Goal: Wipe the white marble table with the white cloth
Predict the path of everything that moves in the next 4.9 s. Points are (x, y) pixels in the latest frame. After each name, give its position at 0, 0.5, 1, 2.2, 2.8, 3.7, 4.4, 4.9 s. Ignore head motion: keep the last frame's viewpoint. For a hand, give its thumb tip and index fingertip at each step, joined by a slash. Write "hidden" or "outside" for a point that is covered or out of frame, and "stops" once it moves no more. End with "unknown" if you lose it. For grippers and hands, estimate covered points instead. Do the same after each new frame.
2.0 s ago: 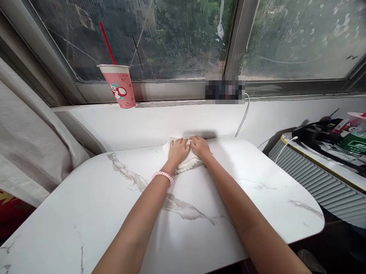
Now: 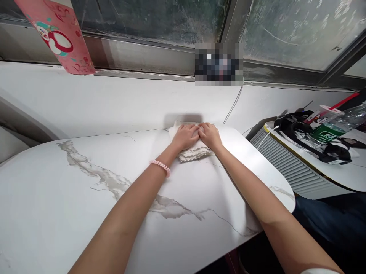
white cloth: (192, 142) (186, 139) (181, 162) (141, 155) (133, 166) (70, 167) (28, 189) outside
left hand: (198, 134)/(199, 129) (190, 130)/(191, 126) (186, 152)/(186, 144) (144, 147)/(150, 140) (132, 156)/(143, 147) (73, 151)/(79, 140) (10, 173)/(26, 159) outside
right hand: (200, 130)/(198, 127) (193, 126)/(192, 123) (190, 146)/(187, 140) (148, 140)/(152, 137) (140, 160)/(144, 146) (73, 158)/(88, 142) (28, 178)/(47, 159) outside

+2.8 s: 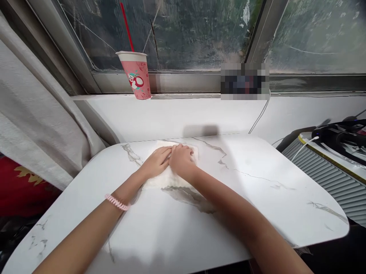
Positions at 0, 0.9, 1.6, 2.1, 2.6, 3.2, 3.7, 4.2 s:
white cloth: (170, 165) (128, 162) (108, 173) outside (128, 186) (163, 152) (169, 193) (192, 198)
left hand: (172, 157)/(178, 150) (131, 150)/(133, 143) (103, 161)/(107, 153) (74, 253)/(87, 218) (125, 170)/(128, 161) (159, 141)/(157, 137) (169, 182)/(171, 166) (194, 188)/(195, 172)
right hand: (176, 161)/(178, 150) (132, 155)/(140, 144) (110, 166)/(118, 154) (81, 270)/(86, 226) (128, 176)/(134, 162) (164, 144)/(165, 137) (173, 184)/(170, 168) (197, 189)/(192, 172)

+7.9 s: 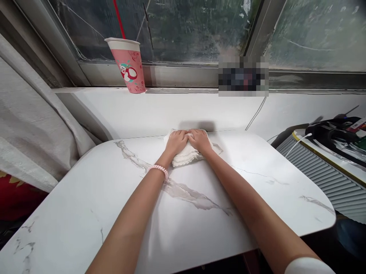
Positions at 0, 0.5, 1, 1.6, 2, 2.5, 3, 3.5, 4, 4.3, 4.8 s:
white cloth: (188, 148) (183, 155) (166, 255) (153, 167) (145, 151) (108, 189) outside (100, 172) (114, 155) (103, 180) (96, 260)
left hand: (186, 135)/(188, 134) (183, 143)/(184, 140) (169, 236)/(172, 206) (154, 156)/(158, 151) (144, 141)/(148, 137) (109, 174)/(116, 165) (39, 260)/(58, 222) (101, 160)/(109, 151) (114, 144)/(120, 138) (102, 164)/(108, 156) (94, 237)/(102, 208)
right hand: (190, 136)/(186, 134) (189, 142)/(184, 140) (175, 239)/(166, 208) (156, 159)/(155, 148) (146, 142)/(144, 138) (111, 178)/(112, 165) outside/(40, 233) (98, 164)/(96, 157) (115, 149)/(114, 143) (104, 170)/(102, 162) (106, 248)/(87, 241)

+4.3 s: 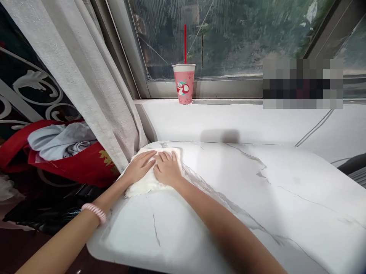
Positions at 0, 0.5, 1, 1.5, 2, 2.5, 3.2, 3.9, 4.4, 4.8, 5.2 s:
white cloth: (153, 172) (153, 236) (181, 171) (201, 155) (212, 180) (249, 235) (241, 156) (270, 190) (287, 237) (271, 241) (245, 202)
left hand: (154, 159)/(157, 153) (151, 217)/(157, 195) (180, 158)/(180, 152) (200, 147)/(200, 141) (214, 167)/(211, 157) (253, 223)/(250, 194) (245, 146)/(244, 143) (281, 180)/(269, 165) (304, 229)/(288, 200) (283, 232)/(273, 204) (252, 191)/(250, 177)
right hand: (156, 163)/(154, 157) (161, 229)/(149, 218) (183, 164)/(177, 158) (205, 150)/(199, 144) (219, 172)/(213, 160) (259, 233)/(243, 201) (250, 150)/(246, 140) (283, 182)/(275, 165) (301, 234)/(292, 203) (284, 236)/(277, 205) (256, 195)/(250, 177)

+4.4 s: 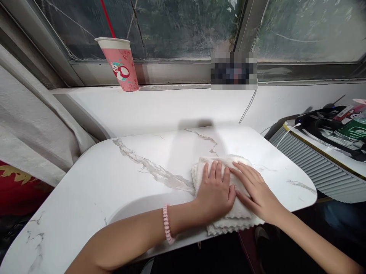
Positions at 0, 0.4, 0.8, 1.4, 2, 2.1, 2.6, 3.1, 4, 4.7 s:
white cloth: (226, 195) (215, 202) (198, 179) (179, 145) (173, 156) (170, 164) (135, 218) (115, 196) (108, 155) (60, 244)
left hand: (235, 185)/(228, 167) (222, 192)/(218, 174) (203, 168)/(202, 156) (180, 137)/(182, 131) (174, 147)/(175, 140) (173, 154)/(174, 146) (135, 207)/(143, 183) (116, 182)/(123, 166) (109, 148)/(115, 141) (58, 231)/(73, 201)
right hand: (234, 189)/(229, 169) (223, 195)/(217, 173) (205, 170)/(202, 157) (183, 137)/(181, 131) (178, 148)/(176, 140) (178, 154)/(173, 148) (143, 215)/(135, 196) (121, 187)/(118, 179) (112, 152)/(112, 145) (59, 249)/(67, 213)

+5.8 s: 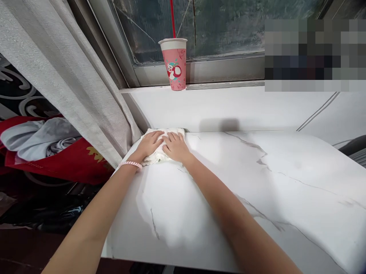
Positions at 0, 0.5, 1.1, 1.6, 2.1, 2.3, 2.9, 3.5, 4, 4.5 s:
white cloth: (161, 146) (155, 203) (180, 206) (195, 147) (201, 145) (203, 148) (209, 185) (243, 248) (236, 187) (233, 147)
left hand: (163, 139)/(164, 133) (157, 189)/(162, 172) (180, 191)/(180, 174) (195, 138)/(196, 133) (202, 136)/(202, 131) (203, 141)/(203, 134) (216, 180)/(217, 164) (252, 249)/(252, 203) (244, 175)/(240, 158) (241, 137)/(237, 129)
right hand: (165, 145)/(163, 138) (162, 203)/(159, 182) (188, 205)/(179, 186) (200, 145)/(194, 137) (207, 141)/(201, 134) (210, 146)/(203, 138) (219, 186)/(210, 170) (255, 244)/(235, 212) (245, 169)/(235, 162) (240, 132)/(233, 134)

